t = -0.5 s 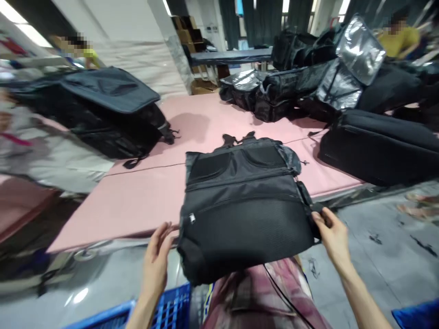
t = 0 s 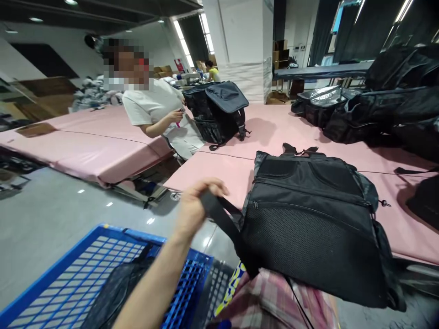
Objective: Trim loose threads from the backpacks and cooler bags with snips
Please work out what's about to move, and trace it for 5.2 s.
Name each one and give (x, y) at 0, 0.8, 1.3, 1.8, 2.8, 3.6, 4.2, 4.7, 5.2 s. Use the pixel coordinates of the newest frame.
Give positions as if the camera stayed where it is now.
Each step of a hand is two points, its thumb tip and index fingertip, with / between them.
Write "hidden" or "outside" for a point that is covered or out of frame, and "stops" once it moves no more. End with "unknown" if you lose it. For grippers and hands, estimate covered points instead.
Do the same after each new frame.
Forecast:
black and camouflage backpack: (312, 224) (308, 216) (310, 219) (309, 221) (313, 221) (315, 223) (312, 219) stops
small thread snips: hidden hidden (364, 233) (359, 237) (369, 234) (356, 230) (364, 236) (373, 215) (376, 215)
left hand: (221, 185)/(223, 187) (326, 216)/(336, 232) (329, 212)/(322, 224) (333, 218)/(326, 229) (340, 221)/(328, 226) (346, 228)/(340, 232) (350, 235)/(338, 238) (344, 231)/(334, 233) (345, 229)/(335, 232)

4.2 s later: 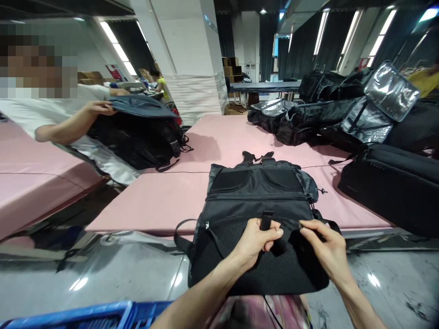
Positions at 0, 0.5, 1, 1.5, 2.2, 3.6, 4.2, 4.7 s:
small thread snips: (302, 227) (311, 204) (313, 203) (307, 206) (297, 216) (309, 223) (306, 221) (296, 218)
left hand: (286, 231)/(280, 236) (286, 227)/(281, 231) (286, 225)/(281, 230) (279, 204)/(288, 211) (279, 218)/(283, 237) (287, 227)/(291, 242) (287, 215)/(288, 220) (289, 220)/(292, 220)
right hand: (304, 225)/(301, 222) (314, 207)/(313, 205) (313, 205)/(311, 204) (307, 209)/(306, 205) (302, 219)/(299, 211) (300, 222)/(300, 212) (305, 227)/(305, 218) (303, 226)/(299, 218)

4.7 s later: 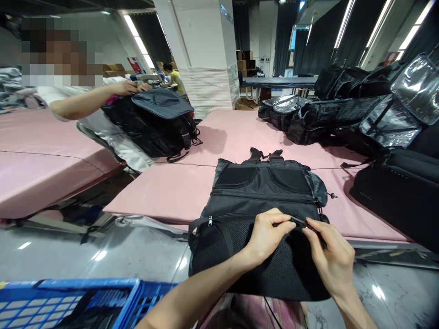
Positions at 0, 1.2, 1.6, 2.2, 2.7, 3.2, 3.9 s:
black and camouflage backpack: (263, 226) (263, 217) (265, 207) stops
small thread snips: (303, 224) (331, 188) (311, 175) (302, 172) (310, 170) (312, 171) (296, 162)
left hand: (295, 225)/(298, 226) (296, 168)/(297, 163) (298, 169)/(297, 170) (293, 166)/(294, 169) (284, 154)/(287, 154) (244, 160)/(246, 162) (278, 157)/(274, 155)
right hand: (310, 233)/(306, 224) (323, 185)/(325, 184) (313, 176)/(312, 176) (305, 172)/(303, 172) (308, 169)/(307, 170) (308, 171)/(308, 170) (294, 163)/(293, 162)

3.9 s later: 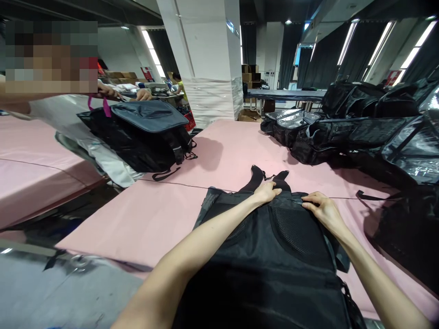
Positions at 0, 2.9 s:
black and camouflage backpack: (264, 265) outside
left hand: (281, 190)/(276, 185) (177, 319)/(169, 319)
right hand: (304, 202)/(301, 201) outside

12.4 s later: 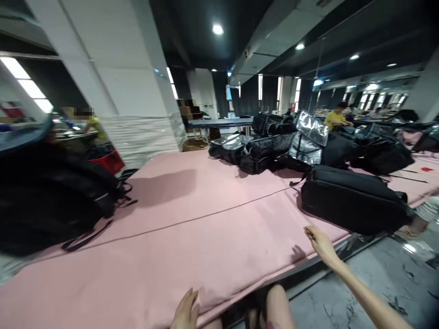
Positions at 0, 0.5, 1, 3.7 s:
small thread snips: (308, 232) (324, 184) (275, 233) (257, 281)
plain black backpack: (353, 201) (351, 198) (320, 232) (177, 309)
right hand: (308, 233)/(302, 230) (321, 187)/(325, 183) (278, 231)/(277, 230) (246, 272)/(232, 273)

